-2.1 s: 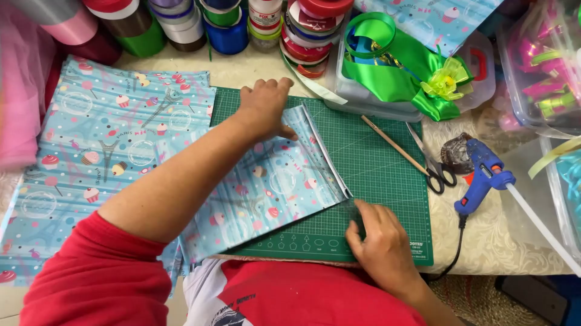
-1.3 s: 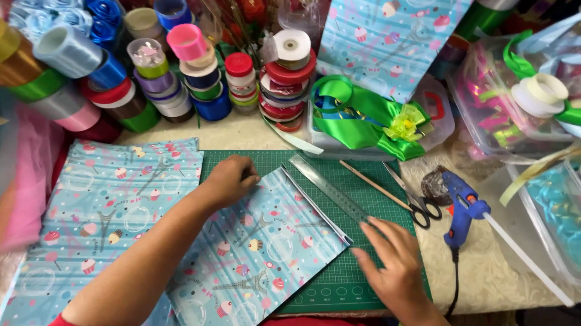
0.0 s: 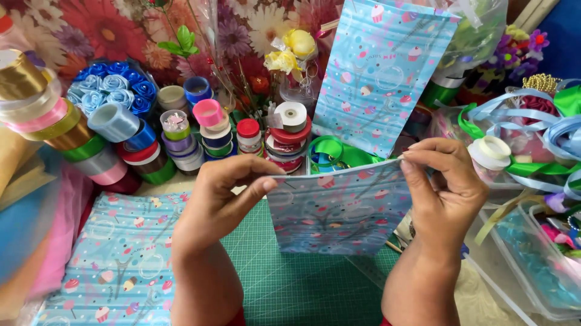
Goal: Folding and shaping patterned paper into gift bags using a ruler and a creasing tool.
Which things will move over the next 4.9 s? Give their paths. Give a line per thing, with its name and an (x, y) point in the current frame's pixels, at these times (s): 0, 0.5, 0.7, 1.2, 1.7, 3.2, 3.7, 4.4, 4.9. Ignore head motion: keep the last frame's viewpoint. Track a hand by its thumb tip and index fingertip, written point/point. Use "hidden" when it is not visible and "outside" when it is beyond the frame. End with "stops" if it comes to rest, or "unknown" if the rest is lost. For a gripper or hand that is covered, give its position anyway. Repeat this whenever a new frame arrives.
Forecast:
blue cupcake-patterned paper gift bag: (338, 208) (311, 202) (316, 199) (323, 202) (330, 207) (318, 186) (326, 197) (325, 204) (318, 219)
left hand: (278, 181)/(282, 175) (272, 174)/(272, 170) (302, 182)/(308, 181) (329, 183)/(327, 182) (332, 194)/(327, 196) (345, 280)/(339, 248) (334, 270)/(342, 258) (318, 259)/(333, 234) (291, 226)/(332, 215)
right hand: (403, 158)/(408, 157) (378, 180)/(379, 175) (372, 186)/(370, 179) (366, 195)/(360, 174) (383, 192)/(381, 175) (347, 276)/(340, 263) (351, 279)/(343, 266) (340, 257)/(327, 240) (314, 264)/(327, 241)

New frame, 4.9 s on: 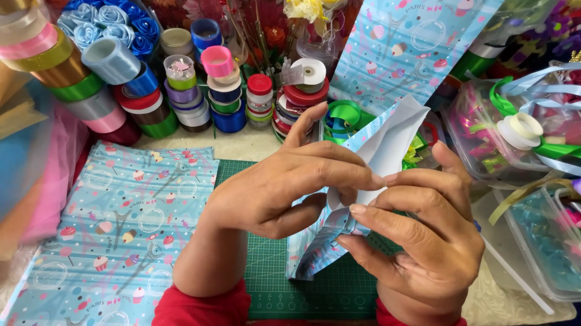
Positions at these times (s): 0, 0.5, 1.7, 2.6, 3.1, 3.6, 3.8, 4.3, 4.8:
blue cupcake-patterned paper gift bag: (350, 186) (342, 182) (339, 199) (308, 176) (313, 171) (330, 174) (330, 171) (294, 170) (304, 160)
left hand: (316, 192)/(371, 182) (325, 203)/(368, 176) (333, 216)/(339, 219) (288, 231)/(272, 199) (285, 211)/(288, 202) (300, 232)/(298, 221) (305, 245)/(299, 227) (250, 201)/(232, 201) (320, 182)/(298, 168)
right hand: (341, 235)/(359, 211) (350, 246)/(353, 223) (380, 258)/(365, 222) (320, 188)/(319, 172) (318, 201)/(311, 195) (315, 228)/(313, 220) (309, 238)/(304, 232) (326, 182)/(328, 167) (323, 174)/(321, 175)

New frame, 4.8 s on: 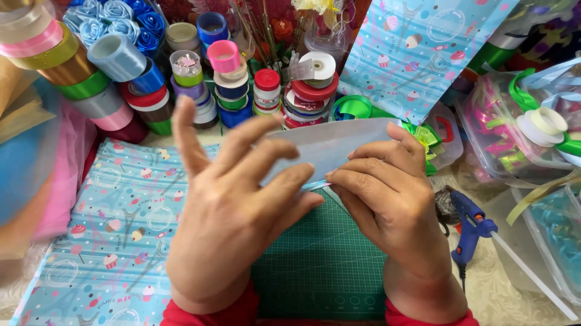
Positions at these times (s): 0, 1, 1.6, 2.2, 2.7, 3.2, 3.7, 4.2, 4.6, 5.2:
blue cupcake-patterned paper gift bag: (313, 163) (329, 159) (325, 176) (332, 208) (327, 206) (311, 196) (307, 192) (299, 201) (278, 200) (317, 212)
left hand: (331, 189)/(307, 173) (318, 155)/(300, 162) (350, 170)/(352, 186) (326, 212)/(332, 223) (323, 257)/(336, 232) (329, 238)/(348, 237) (331, 256)/(341, 267) (309, 279)/(324, 282) (289, 290)/(299, 288) (298, 277)/(311, 296)
right hand: (333, 179)/(331, 179) (374, 181)/(372, 184) (372, 192)/(375, 195) (414, 252)/(406, 210) (409, 248)/(409, 225) (367, 298)/(371, 234) (363, 306)/(361, 263) (363, 297)/(356, 249) (341, 295)/(339, 260) (414, 277)/(401, 281)

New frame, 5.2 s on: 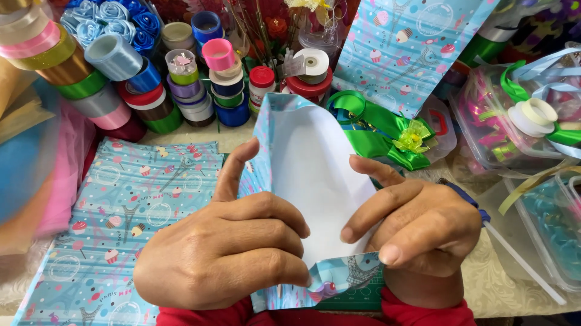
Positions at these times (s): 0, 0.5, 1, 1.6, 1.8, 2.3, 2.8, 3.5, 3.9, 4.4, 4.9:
blue cupcake-patterned paper gift bag: (309, 195) (348, 189) (337, 188) (323, 188) (319, 185) (315, 180) (311, 184) (332, 197) (338, 220) (352, 211) (336, 203)
left hand: (290, 254)/(303, 274) (317, 258)/(331, 260) (316, 238)/(321, 251) (320, 245)/(321, 251) (324, 253)/(332, 255) (361, 265)/(342, 244) (346, 259)/(348, 261) (336, 311)/(322, 285) (226, 306)/(241, 263) (271, 242)/(279, 228) (281, 169)/(280, 168)
right hand: (402, 254)/(389, 259) (422, 257)/(400, 257) (367, 295)/(366, 234) (365, 274)/(371, 261) (365, 284)/(357, 256) (370, 263)/(369, 261) (424, 220)/(376, 214) (384, 185)/(367, 205) (420, 262)/(383, 251) (408, 242)/(403, 222) (372, 200)/(371, 180)

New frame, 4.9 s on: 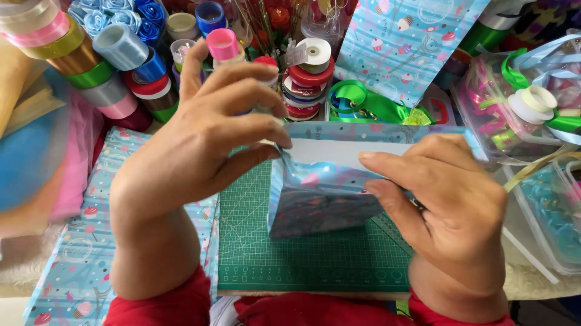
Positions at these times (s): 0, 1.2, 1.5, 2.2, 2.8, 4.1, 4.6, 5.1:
blue cupcake-patterned paper gift bag: (336, 181) (318, 186) (322, 188) (329, 187) (330, 187) (335, 184) (337, 193) (338, 192)
left hand: (284, 148)/(284, 148) (273, 186)/(272, 170) (272, 187)/(273, 174) (272, 182)/(270, 176) (272, 183)/(277, 169) (312, 170)/(296, 172) (338, 185)/(323, 183) (323, 178)/(314, 182)
right hand: (370, 178)/(369, 158) (364, 155)/(353, 133) (387, 154)/(373, 135) (408, 175)/(422, 141) (412, 177)/(415, 154) (395, 180)/(399, 172) (338, 184)/(342, 181) (376, 179)/(380, 191)

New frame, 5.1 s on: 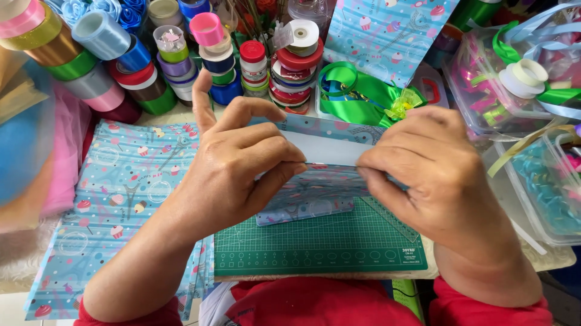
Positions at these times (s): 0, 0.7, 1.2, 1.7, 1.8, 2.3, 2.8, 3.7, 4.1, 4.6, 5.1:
blue cupcake-patterned paper gift bag: (322, 172) (324, 165) (325, 171) (343, 174) (344, 170) (334, 166) (323, 168) (302, 156) (303, 153) (275, 152) (277, 130)
left hand: (305, 158)/(297, 163) (274, 161)/(262, 164) (255, 163)/(238, 168) (327, 155)/(304, 181) (334, 159)/(319, 185) (309, 154)/(292, 161) (282, 153)/(277, 160) (345, 208)/(334, 224) (342, 213)/(313, 216) (300, 221)/(296, 214) (274, 188)/(252, 131)
right hand: (360, 157)/(365, 170) (430, 169)/(433, 169) (429, 168)/(432, 166) (368, 176)/(376, 176) (351, 180)/(360, 179) (405, 178)/(407, 185) (412, 191)/(413, 198) (377, 243)/(364, 226) (352, 213)/(351, 203) (314, 210)/(323, 168) (293, 181)/(305, 181)

